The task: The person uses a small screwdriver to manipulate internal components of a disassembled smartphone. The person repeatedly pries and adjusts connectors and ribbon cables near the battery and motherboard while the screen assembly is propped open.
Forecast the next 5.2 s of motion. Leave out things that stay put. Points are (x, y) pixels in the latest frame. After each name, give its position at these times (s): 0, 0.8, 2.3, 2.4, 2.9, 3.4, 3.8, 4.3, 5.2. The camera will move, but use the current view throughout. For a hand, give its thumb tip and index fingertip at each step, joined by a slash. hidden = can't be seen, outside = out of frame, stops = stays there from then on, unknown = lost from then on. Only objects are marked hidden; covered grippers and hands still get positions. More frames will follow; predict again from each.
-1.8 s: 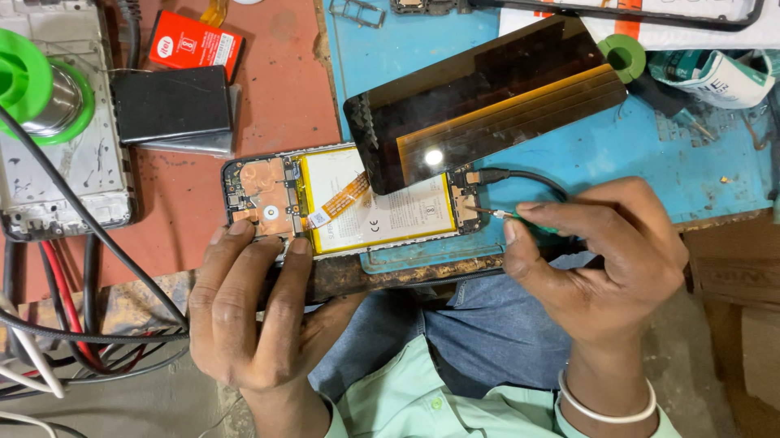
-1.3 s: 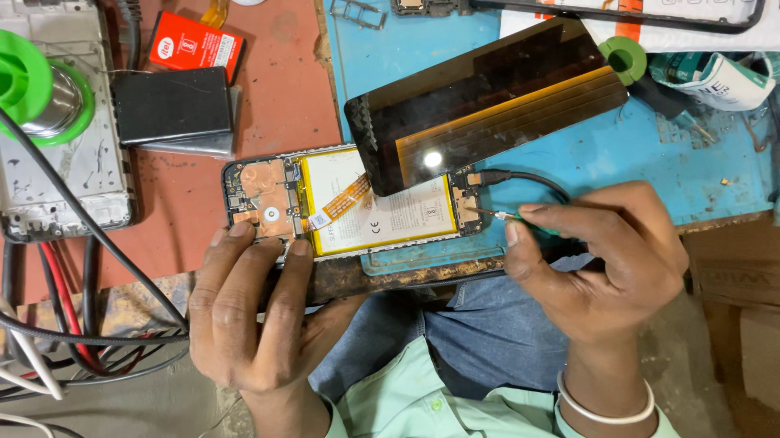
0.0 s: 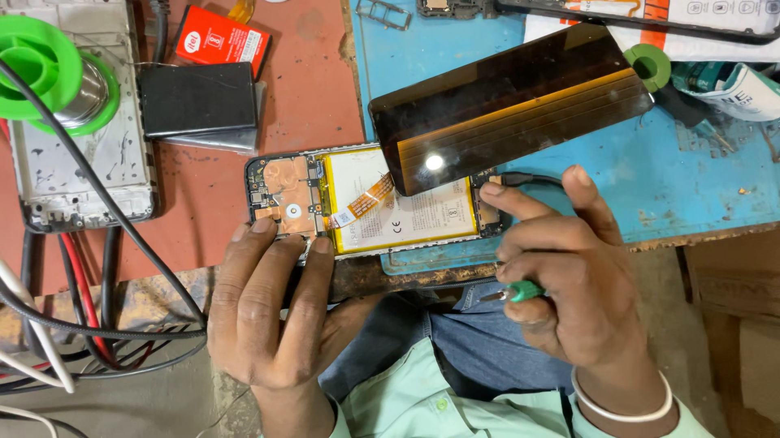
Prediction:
small green-grip screwdriver: (525, 290) (574, 275) (530, 270) (529, 269) (532, 264) (538, 263) (529, 266) (529, 266) (545, 270)
right hand: (507, 312)/(510, 264) (545, 285)/(550, 244) (506, 251)/(542, 252) (504, 253)/(539, 257) (507, 247)/(548, 256) (513, 241)/(550, 253) (505, 247)/(542, 256) (507, 245)/(544, 254) (528, 245)/(560, 254)

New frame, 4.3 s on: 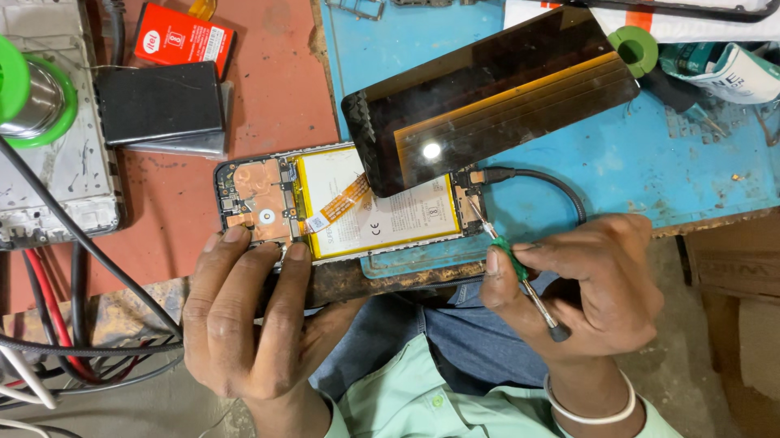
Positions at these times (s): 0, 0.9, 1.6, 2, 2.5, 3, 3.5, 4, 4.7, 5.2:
small green-grip screwdriver: (517, 266) (533, 269) (650, 305) (693, 280) (599, 222) (595, 227) (596, 234) (584, 235) (554, 198) (521, 179)
left hand: (359, 253)/(299, 250) (353, 255)/(298, 247) (352, 306)/(307, 272) (351, 316)/(303, 280) (349, 279)/(301, 249) (350, 276)/(301, 249) (346, 278)/(298, 247) (348, 273)/(301, 248) (349, 280)/(302, 253) (352, 282)/(305, 252)
right hand: (494, 245)/(533, 254) (516, 245)/(549, 253) (626, 276)/(638, 264) (673, 276)/(652, 250) (560, 218)/(588, 196) (557, 225)/(586, 201) (561, 243)/(585, 222) (552, 238)/(566, 219) (533, 211)/(568, 207) (531, 181)/(609, 115)

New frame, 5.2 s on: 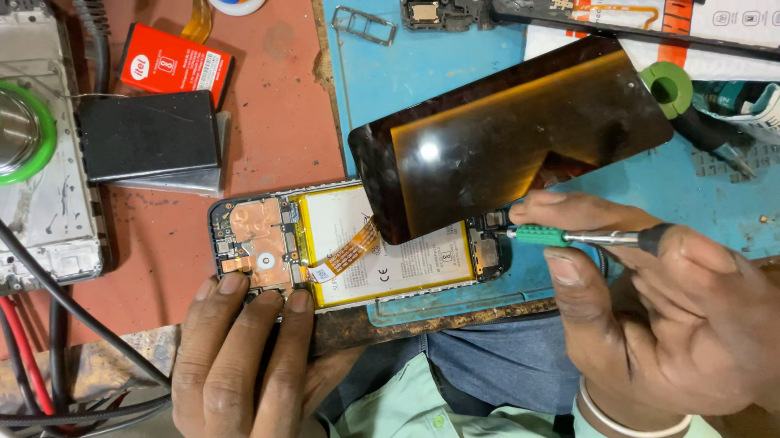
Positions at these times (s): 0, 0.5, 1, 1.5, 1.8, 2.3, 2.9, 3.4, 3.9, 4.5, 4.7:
small green-grip screwdriver: (553, 236) (565, 236) (567, 230) (601, 233) (586, 234) (660, 220) (689, 207) (689, 214) (712, 216) (701, 212) (701, 212)
right hand: (559, 232)/(674, 185) (560, 261)/(652, 213) (544, 243)/(711, 184) (571, 241)/(618, 215) (560, 232)/(671, 196) (622, 233)/(608, 218) (681, 223)/(659, 199) (677, 229)/(657, 204) (696, 222)/(664, 211) (643, 222)/(670, 187) (624, 226)/(655, 187)

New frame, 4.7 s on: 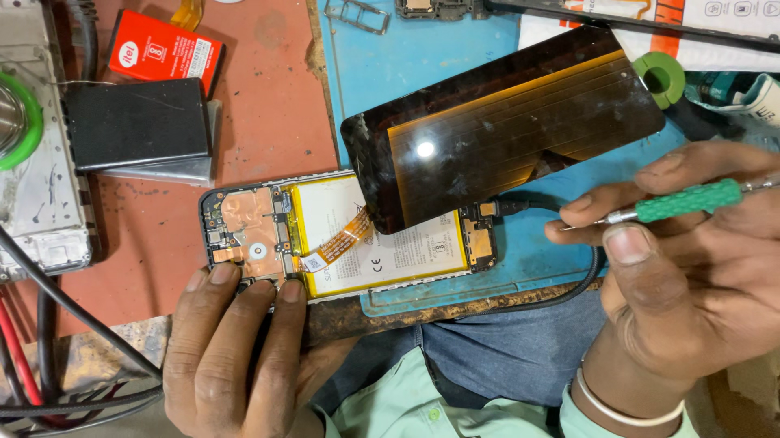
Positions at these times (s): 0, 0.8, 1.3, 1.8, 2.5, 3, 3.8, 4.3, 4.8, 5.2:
small green-grip screwdriver: (702, 197) (693, 197) (692, 203) (684, 207) (567, 248) (573, 264) (584, 261) (583, 260) (682, 283) (728, 262)
left hand: (345, 306)/(291, 283) (343, 294)/(291, 283) (347, 298)/(291, 281) (346, 296)/(290, 282) (342, 294)/(289, 283) (346, 293)/(290, 283) (342, 297)/(293, 286) (348, 304)/(282, 284) (379, 325)/(272, 232) (386, 353)/(269, 248)
right hand: (624, 213)/(655, 173) (628, 212)/(646, 192) (619, 214)/(623, 216) (609, 218)/(603, 248) (538, 262)/(706, 193) (523, 274)/(572, 220) (555, 262)/(671, 241) (550, 268)/(696, 250) (643, 275)/(656, 263) (704, 267)/(668, 270)

